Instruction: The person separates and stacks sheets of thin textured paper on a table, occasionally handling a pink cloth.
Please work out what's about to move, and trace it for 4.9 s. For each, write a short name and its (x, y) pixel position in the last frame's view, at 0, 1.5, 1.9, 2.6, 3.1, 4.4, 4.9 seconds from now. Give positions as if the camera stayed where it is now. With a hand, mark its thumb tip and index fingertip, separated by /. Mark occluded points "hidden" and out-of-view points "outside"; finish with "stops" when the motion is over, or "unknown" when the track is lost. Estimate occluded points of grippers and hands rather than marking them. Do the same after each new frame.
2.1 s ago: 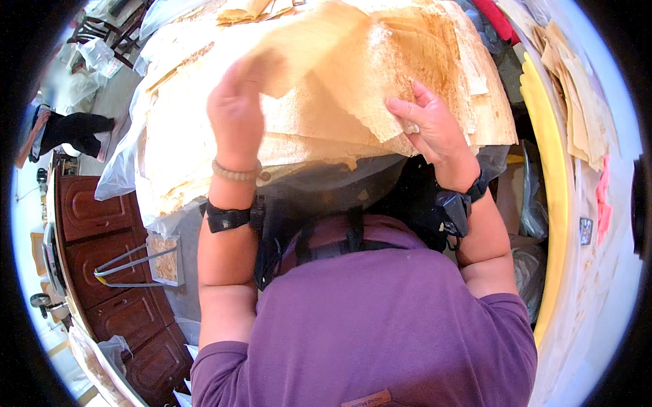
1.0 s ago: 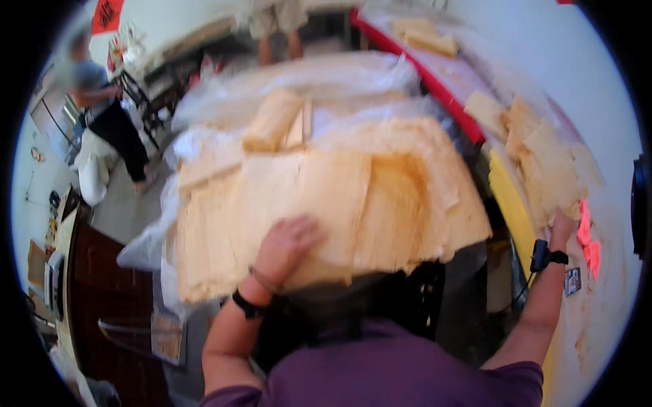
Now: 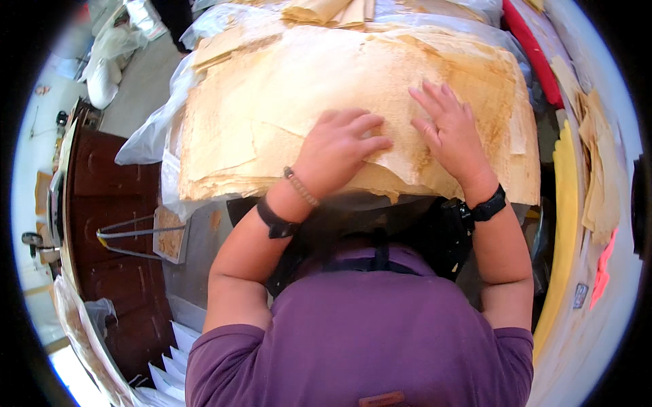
thin tan paper sheet: (362, 107) (354, 101) (375, 78) (368, 99) (371, 101) (368, 165) (344, 122)
left hand: (363, 148)/(389, 140) (315, 102)/(307, 71) (378, 132)/(386, 111) (360, 101)/(350, 67) (336, 124)/(324, 95) (317, 193)/(338, 175) (300, 114)/(299, 118)
right hand: (412, 125)/(415, 89) (385, 130)/(399, 90) (395, 102)/(393, 95) (387, 108)/(387, 88) (404, 118)/(408, 98) (413, 194)/(378, 202) (371, 152)/(364, 117)

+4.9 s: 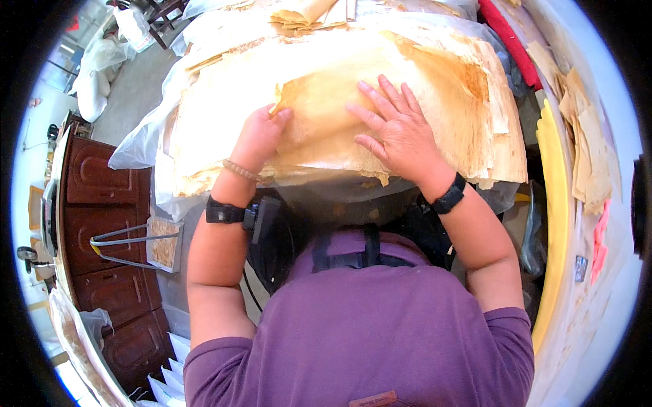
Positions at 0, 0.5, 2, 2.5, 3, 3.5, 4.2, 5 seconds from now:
thin tan paper sheet: (331, 107) (340, 92) (337, 109) (325, 111) outside (303, 4) stops
thin tan paper sheet: hidden hidden hidden hidden hidden hidden (420, 116) (455, 118)
left hand: (289, 108)/(288, 114) (328, 134)/(326, 100) (342, 139)/(327, 93) (305, 138)/(309, 104) outside (359, 93)/(362, 67) (366, 163)/(370, 126) (313, 148)/(313, 122)
right hand: (358, 138)/(350, 105) (361, 126)/(354, 98) (386, 96)/(397, 97) (348, 127)/(347, 89) (407, 115)/(414, 87) (419, 128)/(422, 101) (470, 94)/(481, 77) (475, 81)/(471, 86)

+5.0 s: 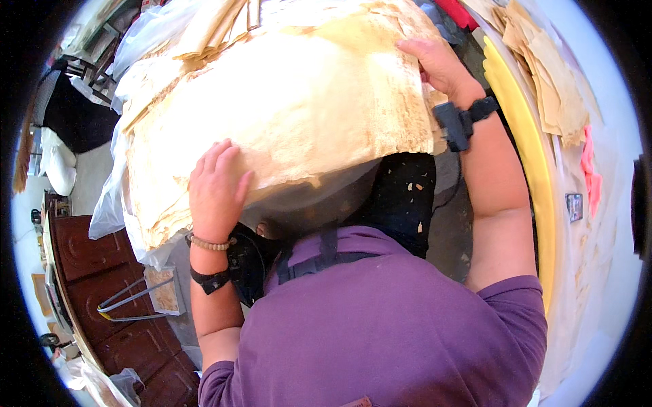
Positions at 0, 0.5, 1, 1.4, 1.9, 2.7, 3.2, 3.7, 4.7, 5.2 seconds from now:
thin tan paper sheet: (372, 92) (328, 60) (142, 77) (163, 122) (181, 153) (83, 182) (279, 98) (285, 92) (271, 101) (276, 112)
left hand: (244, 170)/(234, 147) (351, 131)/(329, 111) (149, 69)/(162, 47) (321, 158)/(304, 100) (185, 188)/(177, 178) (61, 197)/(65, 190) (328, 131)/(324, 131) (307, 117)/(306, 94) (242, 79)/(222, 54) (273, 118)/(262, 89)
right hand: (396, 42)/(396, 48) (377, 19)/(341, 36) (328, 76)/(333, 49) (354, 148)/(347, 127) (377, 107)/(375, 94) (385, 107)/(383, 96) (379, 105)/(366, 97) (409, 91)/(398, 75) (281, 108)/(279, 74) (327, 90)/(343, 78)

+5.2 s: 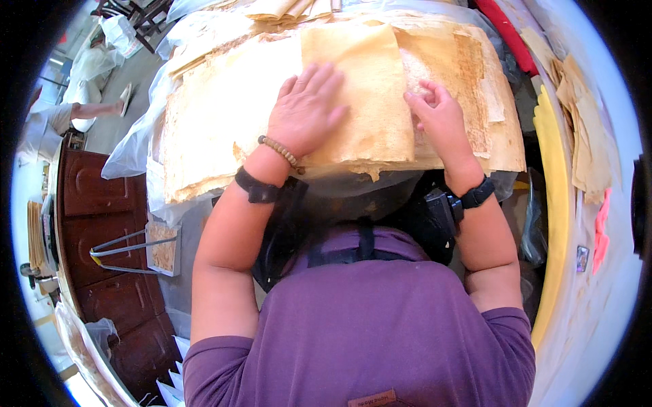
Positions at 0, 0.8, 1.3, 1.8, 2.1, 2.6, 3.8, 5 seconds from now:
thin tan paper sheet: (357, 97) (350, 80) (174, 76) (83, 91) (318, 54) (306, 119) (390, 96) (379, 101)
left hand: (343, 102)/(338, 71) (350, 142)/(358, 96) (124, 102)/(133, 86) (68, 122)/(59, 110) (301, 99)/(308, 74) (257, 161)/(249, 178) (315, 100)/(307, 108) (309, 99)/(302, 105)
right hand: (402, 92)/(415, 85) (395, 82)/(374, 83) (365, 100)/(364, 70) (368, 102)/(367, 72) (390, 95)/(389, 76) (392, 88)/(393, 50) (430, 119)/(429, 108) (433, 108)/(432, 109)

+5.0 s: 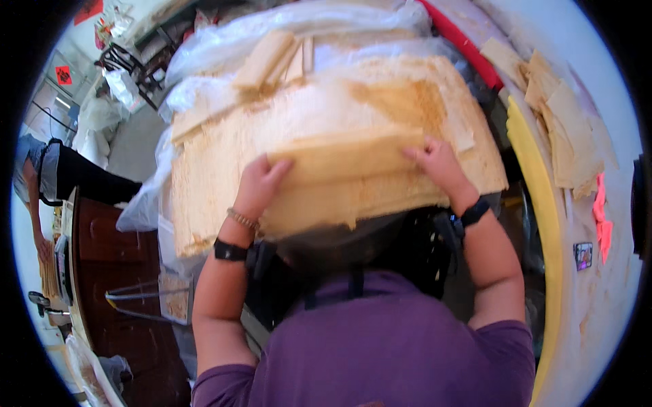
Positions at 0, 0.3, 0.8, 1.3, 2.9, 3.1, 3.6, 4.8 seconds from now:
thin tan paper sheet: (346, 156) (348, 145) (346, 154) (339, 155) (263, 66) stops
thin tan paper sheet: hidden hidden hidden hidden (356, 145) (356, 145) (356, 145) (372, 147)
left hand: (289, 161)/(285, 166) (291, 146)/(277, 147) (356, 186)/(347, 142) (326, 181)/(319, 146) (348, 212)/(349, 174) (343, 209)/(349, 174) (346, 197)/(352, 169) (382, 170)/(390, 161)
right hand: (401, 150)/(403, 150) (397, 134)/(406, 138) (374, 148)/(386, 119) (355, 169)/(356, 133) (440, 131)/(434, 122) (461, 165)/(454, 156) (464, 181)/(450, 175) (425, 186)/(409, 194)

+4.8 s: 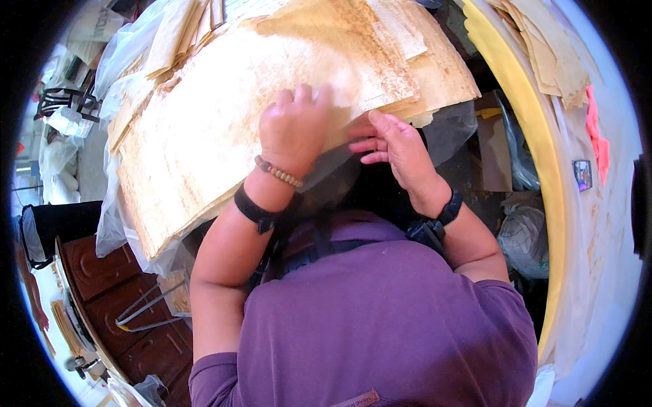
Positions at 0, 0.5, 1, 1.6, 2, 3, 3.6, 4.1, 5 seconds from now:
thin tan paper sheet: (301, 81) (299, 83) (299, 81) (300, 80) (298, 82) (294, 90) (296, 87) (293, 81) (204, 128)
left hand: (316, 104)/(324, 92) (318, 106)/(323, 96) (354, 111)/(347, 90) (336, 105)/(329, 100) (332, 100)/(326, 108) (318, 139)/(317, 102) (321, 123)/(326, 109) (301, 94)/(301, 91) (314, 144)/(314, 112)
right hand: (371, 111)/(357, 123) (367, 103)/(360, 108) (370, 98)/(356, 106) (366, 97)/(356, 94) (347, 110)/(345, 103) (353, 127)/(346, 117) (333, 132)/(333, 134) (341, 132)/(339, 134) (292, 155)/(283, 125)

